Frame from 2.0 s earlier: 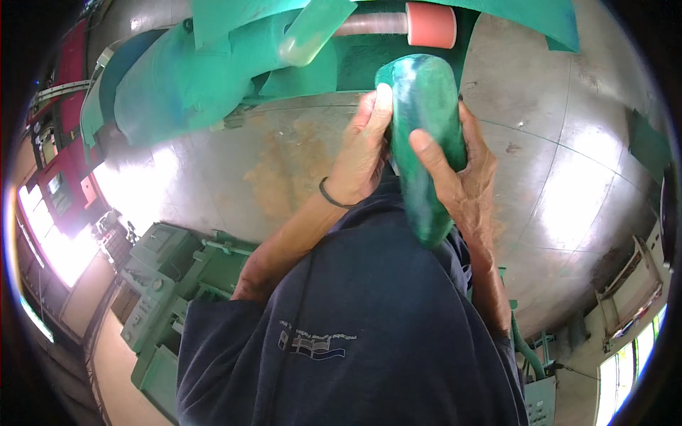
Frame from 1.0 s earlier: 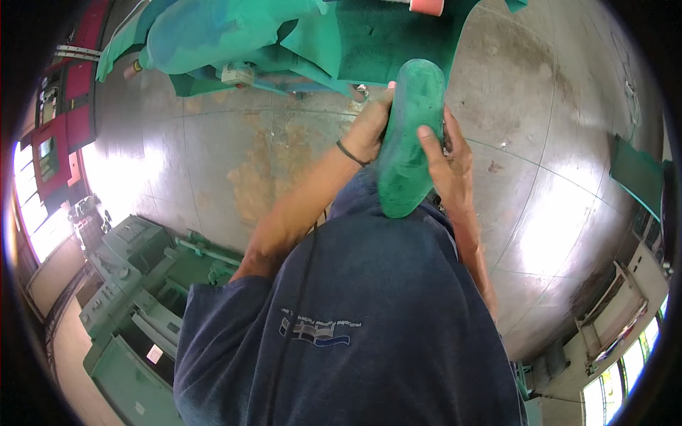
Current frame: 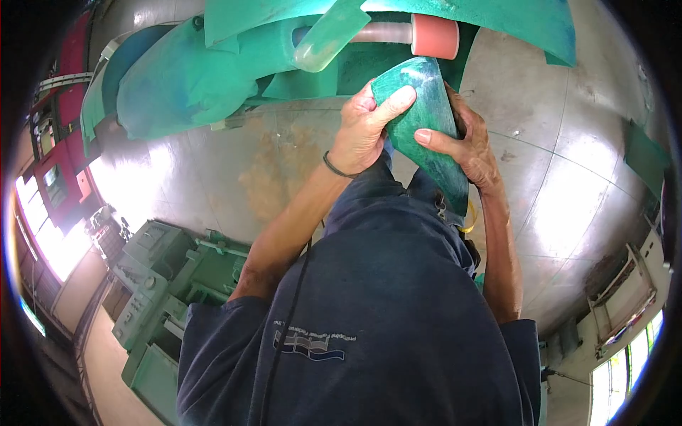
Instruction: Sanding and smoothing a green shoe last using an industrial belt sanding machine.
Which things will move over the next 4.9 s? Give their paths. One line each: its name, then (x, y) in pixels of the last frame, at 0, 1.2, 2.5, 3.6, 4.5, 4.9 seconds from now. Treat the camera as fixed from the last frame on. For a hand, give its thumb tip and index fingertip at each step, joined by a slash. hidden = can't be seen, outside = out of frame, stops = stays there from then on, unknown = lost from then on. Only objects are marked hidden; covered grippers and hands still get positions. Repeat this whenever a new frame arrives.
green shoe last: (425, 122) (429, 133) (425, 160) (380, 171) (404, 160) (413, 160)
left hand: (408, 94)/(409, 79) (406, 110)/(408, 90) (432, 169)/(422, 129) (364, 196)/(373, 141) (395, 175)/(384, 128) (386, 86)/(405, 77)
right hand: (419, 136)/(436, 85) (418, 145)/(444, 96) (447, 110)/(437, 97) (446, 188)/(432, 119) (456, 99)/(416, 101) (441, 87)/(408, 89)

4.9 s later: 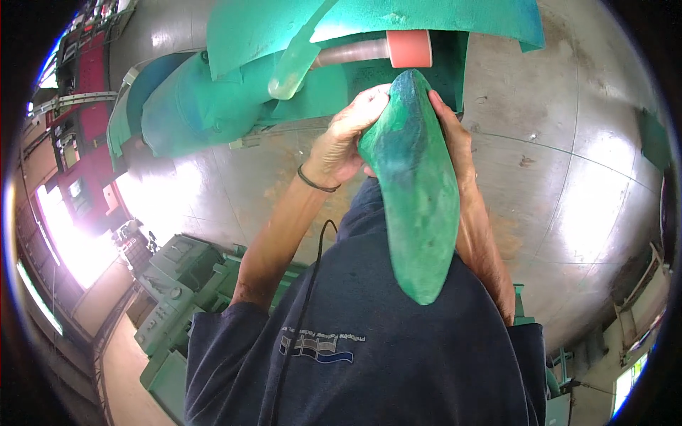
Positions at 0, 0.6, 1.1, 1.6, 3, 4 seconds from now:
left hand: (378, 101)/(400, 90) (379, 91)/(398, 83) (382, 89)/(398, 84) (386, 87)/(401, 84) (388, 94)/(396, 86) (384, 95)/(393, 83)

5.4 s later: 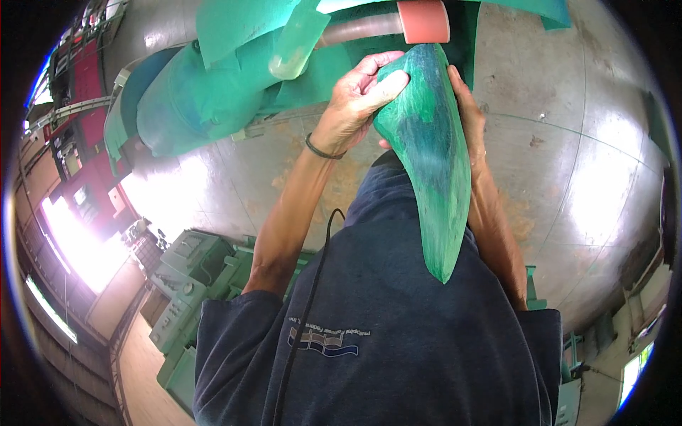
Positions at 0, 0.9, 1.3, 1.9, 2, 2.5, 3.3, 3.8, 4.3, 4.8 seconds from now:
green shoe last: (429, 147) (458, 154) (467, 152) (464, 157) (464, 158) (435, 155) (446, 136) (447, 142) stops
left hand: (399, 78)/(405, 58) (472, 179)/(446, 125) (484, 181)/(463, 126) (481, 184)/(459, 126) (477, 181)/(451, 124) (400, 99)/(424, 102) (397, 64)/(419, 65) (401, 72)/(419, 77) (397, 75)/(422, 76) (406, 73)/(421, 75)
right hand: (455, 70)/(410, 69) (516, 109)/(476, 93) (531, 124)/(495, 102) (506, 137)/(483, 105) (488, 127)/(470, 98) (458, 97)/(420, 100) (468, 79)/(427, 74) (466, 85)/(426, 84) (475, 87)/(422, 88) (485, 89)/(426, 79)

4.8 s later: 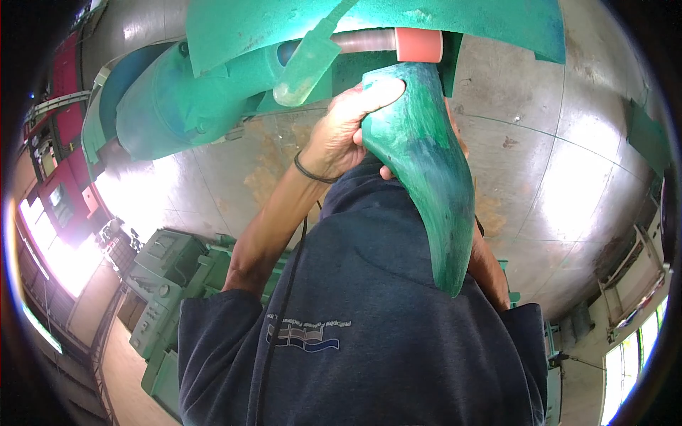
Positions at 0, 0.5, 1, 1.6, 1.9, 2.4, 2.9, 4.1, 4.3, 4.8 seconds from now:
green shoe last: (428, 159) (430, 154) (421, 164) (431, 153) (434, 155) (433, 156) (436, 150) (432, 142) (431, 151) (420, 158)
left hand: (390, 88)/(403, 89) (393, 78)/(404, 81) (399, 102)/(412, 89) (373, 117)/(421, 107) (375, 121)/(423, 109) (396, 102)/(417, 97) (396, 83)/(413, 80) (393, 75)/(401, 70) (399, 77)/(406, 70) (376, 107)/(417, 101)
right hand: (466, 108)/(409, 95) (421, 123)/(397, 101) (466, 113)/(409, 113) (477, 116)/(437, 106) (477, 116)/(440, 103) (453, 118)/(424, 111) (450, 121)/(424, 117) (446, 108)/(417, 126) (450, 119)/(425, 115) (471, 160)/(448, 132)

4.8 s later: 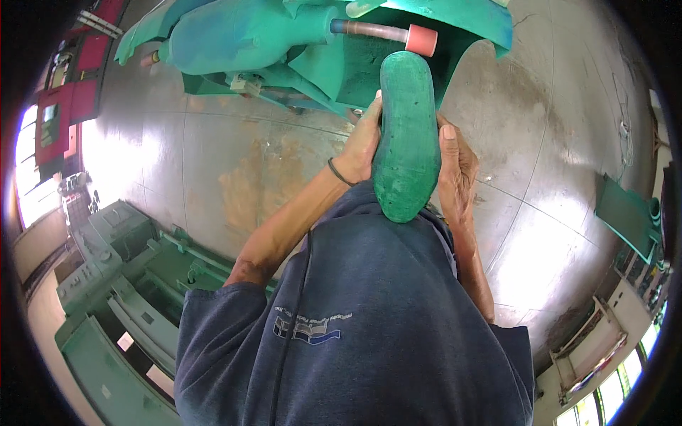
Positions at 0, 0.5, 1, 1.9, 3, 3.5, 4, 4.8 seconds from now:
green shoe last: (407, 136) (403, 139) (405, 129) (410, 137) (368, 89) stops
left hand: (381, 91)/(412, 100) (362, 77)/(407, 96) (413, 112)/(422, 94) (403, 166)/(408, 149) (363, 98)/(350, 73) (365, 93)/(356, 67) (357, 94)/(350, 66) (354, 94)/(350, 63)
right hand: (451, 126)/(434, 115) (456, 142)/(432, 128) (449, 136)/(435, 119) (447, 88)/(425, 89) (430, 85)/(407, 73) (428, 86)/(406, 74) (430, 89)/(406, 76) (431, 92)/(405, 76)

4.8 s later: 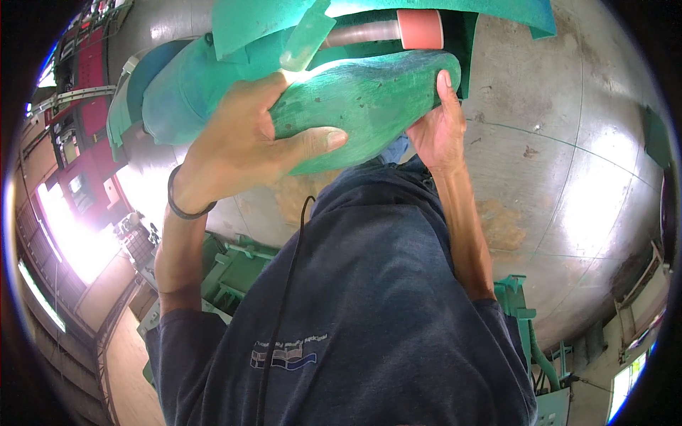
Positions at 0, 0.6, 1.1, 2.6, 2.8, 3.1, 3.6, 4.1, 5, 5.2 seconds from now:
green shoe last: (362, 106) (372, 102) (382, 100) (367, 102) (366, 104) (369, 95) (353, 105) (348, 106) (377, 96) (376, 96)
left hand: (342, 142)/(330, 88) (361, 134)/(340, 90) (376, 135)/(353, 96) (349, 132)/(333, 82) (343, 141)/(332, 89) (348, 128)/(328, 81) (321, 139)/(311, 91) (318, 146)/(309, 92) (357, 133)/(345, 82) (353, 138)/(340, 80)

